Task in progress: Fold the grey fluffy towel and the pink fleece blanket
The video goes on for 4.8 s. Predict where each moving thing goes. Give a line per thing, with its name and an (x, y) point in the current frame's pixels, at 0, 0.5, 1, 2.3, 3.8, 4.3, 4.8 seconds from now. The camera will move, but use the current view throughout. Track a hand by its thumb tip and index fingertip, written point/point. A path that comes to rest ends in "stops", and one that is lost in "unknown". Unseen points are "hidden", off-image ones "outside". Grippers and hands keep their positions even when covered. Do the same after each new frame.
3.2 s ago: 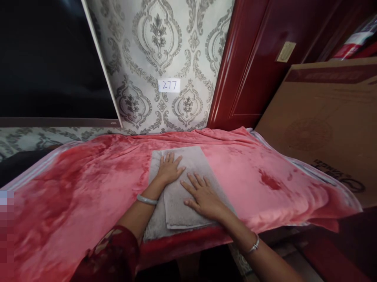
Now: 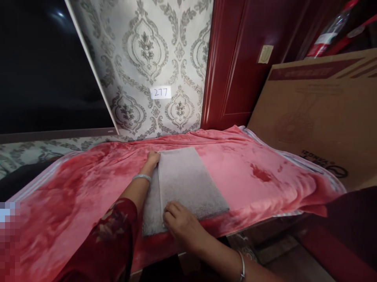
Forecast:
right hand: (164, 222)/(164, 224) (167, 220)/(165, 221) (169, 220)/(169, 221) (184, 172)/(178, 164) (179, 209)/(174, 189) (185, 198)/(178, 186) (169, 186)/(160, 178)

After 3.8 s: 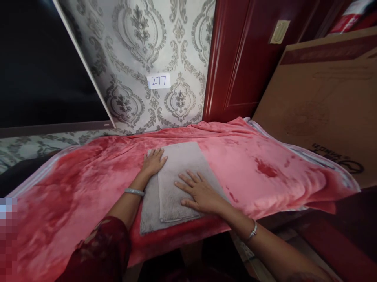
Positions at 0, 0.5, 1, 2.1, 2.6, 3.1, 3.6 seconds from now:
left hand: (166, 157)/(164, 151) (175, 205)/(179, 185) (175, 226)/(184, 206) (173, 222)/(183, 209) (174, 222)/(183, 209) (177, 223)/(183, 208) (183, 223)/(185, 206)
right hand: (179, 206)/(174, 185) (185, 195)/(178, 182) (168, 182)/(159, 173) (175, 170)/(172, 159) (185, 150)/(186, 144) (215, 183)/(210, 171) (219, 196)/(215, 183)

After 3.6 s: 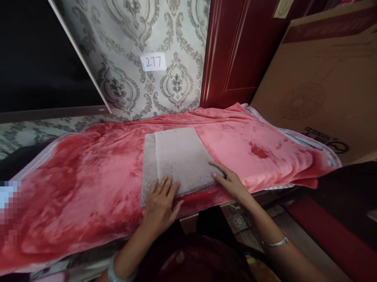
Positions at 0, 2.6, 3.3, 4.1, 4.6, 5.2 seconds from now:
grey fluffy towel: (176, 165) (165, 164) (166, 158) (169, 163) stops
left hand: (179, 197)/(180, 183) (130, 145)/(128, 153) (131, 148)/(131, 148) (153, 149)/(149, 142) (153, 150)/(149, 143) (153, 158)/(152, 149)
right hand: (212, 173)/(209, 163) (196, 145)/(195, 146) (196, 142)/(195, 139) (155, 149)/(151, 140) (180, 142)/(182, 136) (169, 158)/(168, 146)

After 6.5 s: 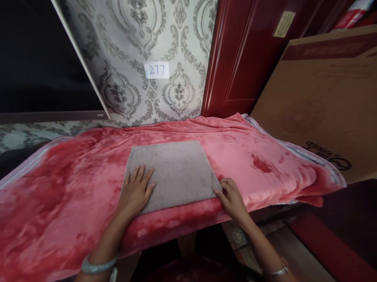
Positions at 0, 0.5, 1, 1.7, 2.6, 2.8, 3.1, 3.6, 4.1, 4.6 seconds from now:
left hand: (152, 183)/(152, 170) (152, 185)/(152, 171) (150, 175)/(150, 162) (135, 156)/(132, 150) (135, 156)/(133, 151) unknown
right hand: (214, 188)/(218, 192) (177, 169)/(174, 156) (158, 162)/(160, 152) (141, 160)/(138, 152) (191, 153)/(194, 145) (167, 162)/(169, 150) (151, 178)/(154, 163) (205, 177)/(204, 166) (139, 206)/(141, 184) (207, 190)/(208, 175)

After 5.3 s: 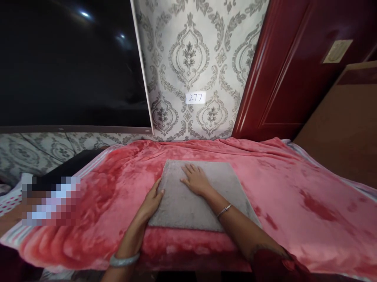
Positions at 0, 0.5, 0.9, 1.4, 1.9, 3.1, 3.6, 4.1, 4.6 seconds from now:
left hand: (165, 189)/(163, 178) (165, 188)/(163, 177) (169, 193)/(163, 177) (168, 192)/(163, 177) (175, 164)/(176, 152) (182, 168)/(179, 162) (195, 177)/(193, 166) (222, 220)/(232, 209) (189, 189)/(188, 175)
right hand: (181, 178)/(183, 167) (225, 172)/(227, 165) (184, 192)/(185, 176) (212, 196)/(213, 180) (198, 171)/(195, 160) (219, 168)/(223, 162) stops

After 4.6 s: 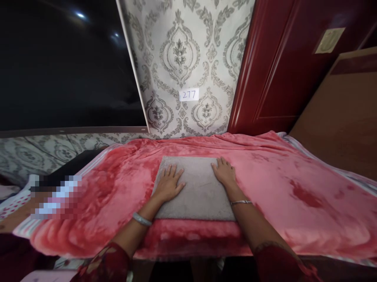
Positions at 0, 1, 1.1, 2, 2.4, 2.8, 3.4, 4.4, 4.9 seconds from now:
left hand: (184, 184)/(183, 170) (182, 182)/(178, 169) (182, 182)/(178, 169) (173, 170)/(172, 163) (173, 170)/(173, 162) (173, 169)/(172, 162) (178, 192)/(179, 179) (164, 165)/(161, 164) unknown
right hand: (213, 164)/(218, 159) (182, 178)/(180, 168) (187, 176)/(188, 166) (176, 167)/(177, 160) (214, 165)/(217, 159) (215, 173)/(217, 164) (208, 196)/(211, 181) (225, 170)/(225, 165) (219, 166)/(220, 167)

